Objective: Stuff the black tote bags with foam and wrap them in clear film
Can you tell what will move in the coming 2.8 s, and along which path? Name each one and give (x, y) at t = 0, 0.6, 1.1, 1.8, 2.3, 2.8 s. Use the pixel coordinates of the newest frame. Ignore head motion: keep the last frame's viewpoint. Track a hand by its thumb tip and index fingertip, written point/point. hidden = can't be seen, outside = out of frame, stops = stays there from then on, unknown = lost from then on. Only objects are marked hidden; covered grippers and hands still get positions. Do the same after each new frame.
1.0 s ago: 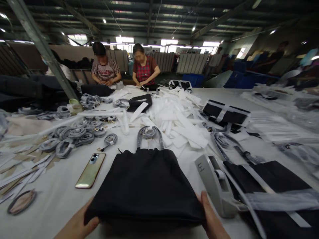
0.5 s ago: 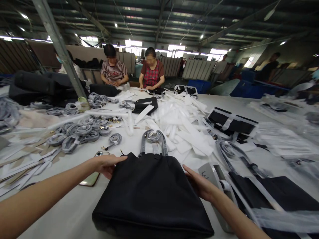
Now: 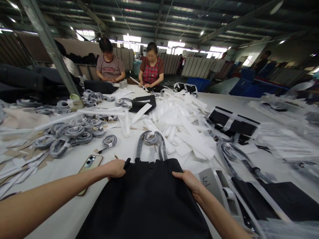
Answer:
black tote bag: (149, 204) (148, 196) (148, 188) (130, 179) (132, 179) (134, 178)
left hand: (131, 161)/(127, 163) (131, 166)/(127, 166) (127, 162)/(130, 161) (124, 163)/(125, 165) (132, 164)/(131, 163) (126, 160)/(127, 160)
right hand: (172, 173)/(171, 171) (176, 181)/(174, 174) (177, 172)/(179, 163) (131, 149)/(136, 153) (130, 151)/(138, 154) (129, 152)/(132, 155)

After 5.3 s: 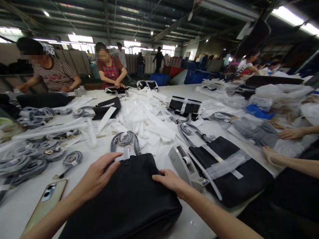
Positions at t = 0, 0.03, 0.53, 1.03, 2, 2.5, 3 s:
black tote bag: (127, 198) (128, 197) (129, 196) (126, 199) (124, 199) (124, 198) (128, 206)
left hand: (118, 167)/(122, 158) (129, 159)/(134, 154) (160, 160)/(160, 163) (77, 198)/(82, 177) (81, 231)/(85, 225) unknown
right hand: (153, 178)/(152, 179) (154, 179)/(153, 180) (167, 186)/(163, 181) (169, 214)/(160, 188) (162, 175)/(165, 189) (154, 174)/(160, 184) (151, 182)/(154, 181)

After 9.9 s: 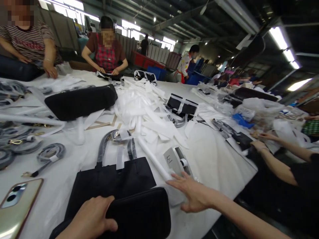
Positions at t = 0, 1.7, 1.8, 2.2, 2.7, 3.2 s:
black tote bag: (117, 199) (116, 193) (116, 192) (117, 189) (115, 192) (118, 177)
white foam tube: (155, 161) (206, 155) (209, 147) (203, 151) (279, 120) (40, 49)
translucent film strip: hidden (186, 187) (190, 191) (184, 193) (175, 168) hidden
left hand: (111, 221)/(113, 203) (109, 222)/(116, 193) unknown
right hand: (185, 201)/(169, 183) (203, 153)/(196, 155) (201, 149)/(196, 154) (199, 152)/(196, 149) (248, 125)/(243, 126) (98, 96)/(104, 83)

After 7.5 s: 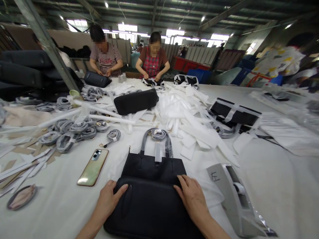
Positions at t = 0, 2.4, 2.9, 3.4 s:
black tote bag: (152, 196) (172, 163) (163, 191) (149, 206)
left hand: (126, 184)/(119, 191) (205, 152)/(189, 137) (181, 181)/(172, 169) (170, 194)/(166, 178)

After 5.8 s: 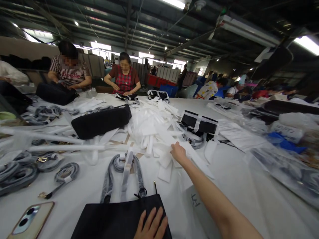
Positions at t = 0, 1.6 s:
flat white foam sheet: (168, 157) (218, 235)
right hand: (170, 150)/(173, 148) outside/(204, 238)

